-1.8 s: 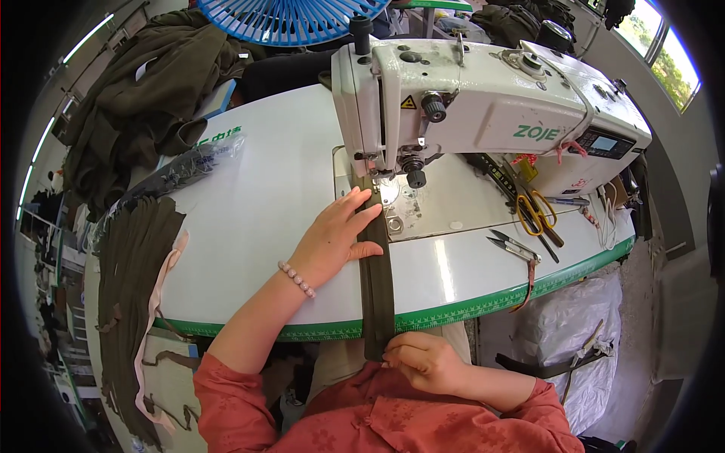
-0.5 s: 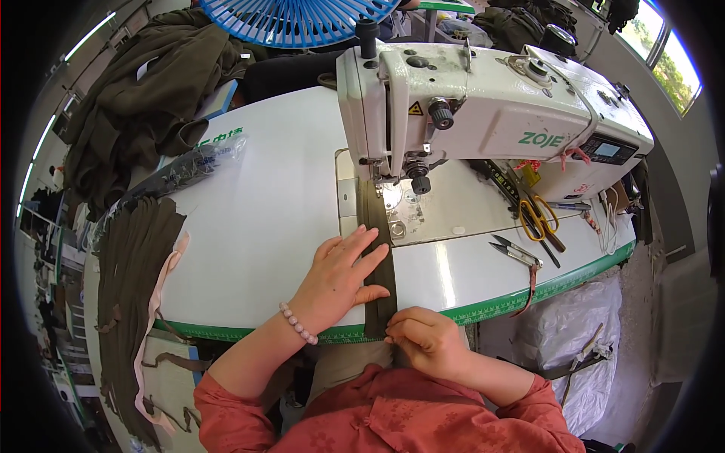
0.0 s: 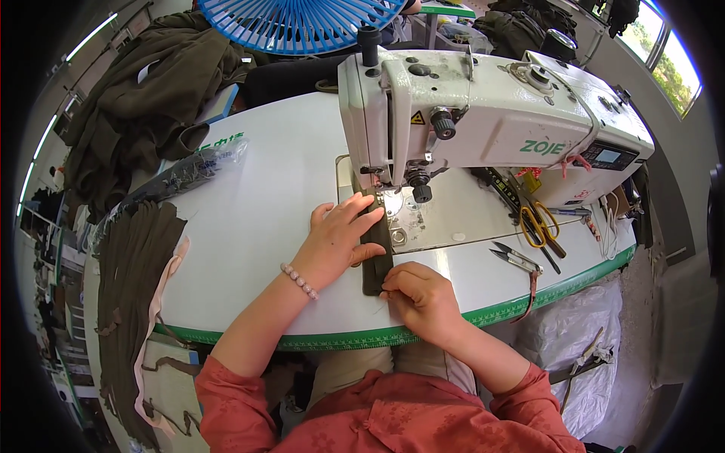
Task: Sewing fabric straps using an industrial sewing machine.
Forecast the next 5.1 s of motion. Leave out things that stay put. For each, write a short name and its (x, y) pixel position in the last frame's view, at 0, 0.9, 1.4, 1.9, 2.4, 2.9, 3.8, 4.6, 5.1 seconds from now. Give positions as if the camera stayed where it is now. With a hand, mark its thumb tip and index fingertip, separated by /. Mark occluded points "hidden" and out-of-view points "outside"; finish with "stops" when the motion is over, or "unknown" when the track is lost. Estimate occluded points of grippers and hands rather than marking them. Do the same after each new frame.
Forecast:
olive green fabric strap: (378, 234) (379, 229) (380, 227) (379, 228) (378, 227) (376, 224) (371, 226) (362, 212) (361, 195)
left hand: (376, 250)/(379, 214) (382, 286)/(387, 277) (382, 287)/(387, 277) (383, 285)/(385, 276) (383, 286)/(385, 277) (382, 285)/(384, 276) (369, 295)/(378, 284) (366, 295)/(376, 283) (367, 270)/(377, 258)
right hand: (389, 294)/(389, 288) (410, 308)/(401, 288) (410, 306)/(402, 285) (410, 305)/(401, 284) (408, 305)/(399, 286) (407, 303)/(397, 283) (424, 274)/(407, 258) (408, 233)/(382, 223) (407, 235)/(381, 220)

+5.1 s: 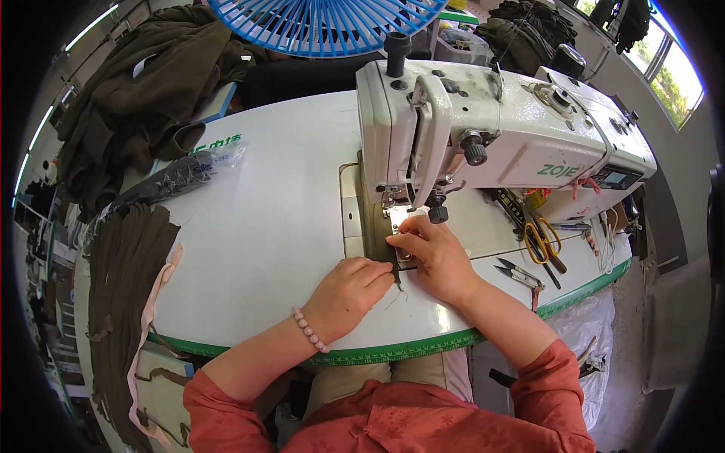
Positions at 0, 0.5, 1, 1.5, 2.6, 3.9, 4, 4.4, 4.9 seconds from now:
olive green fabric strap: (373, 212) (364, 189) (356, 156) (357, 152) (356, 149) (354, 144) (353, 144) (351, 139) (328, 280)
left hand: (378, 291)/(389, 279) (377, 262)/(386, 252) (380, 233)/(384, 227) (380, 237)/(383, 230) (374, 230)/(380, 221) (369, 221)/(376, 214) (367, 220)/(376, 212) (361, 217)/(367, 210) (325, 399)/(328, 398)
right hand: (419, 254)/(393, 238) (418, 252)/(393, 234) (422, 250)/(397, 230) (419, 253)/(395, 232) (419, 245)/(399, 220) (417, 240)/(399, 217) (417, 240)/(398, 218) (418, 242)/(398, 222) (401, 332)/(377, 317)

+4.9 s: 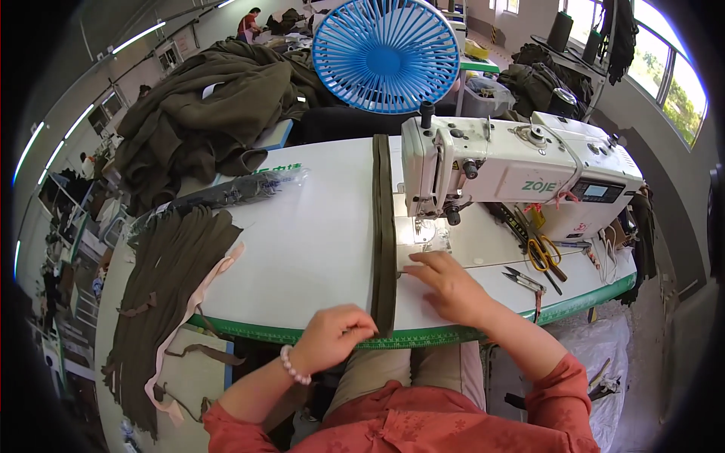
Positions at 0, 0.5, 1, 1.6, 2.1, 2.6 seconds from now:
olive green fabric strap: (384, 238) (369, 340) (377, 378) (391, 405) (388, 408) (397, 378)
left hand: (369, 330)/(371, 331) (377, 361)/(384, 362) (351, 338)/(357, 322) (402, 404)/(395, 381) (392, 405)/(391, 395) (390, 371)/(384, 352)
right hand: (428, 286)/(412, 268) (385, 445)/(367, 437) (406, 428)/(398, 423) (405, 405)/(404, 397) (401, 408)/(400, 402) (407, 371)/(406, 367)

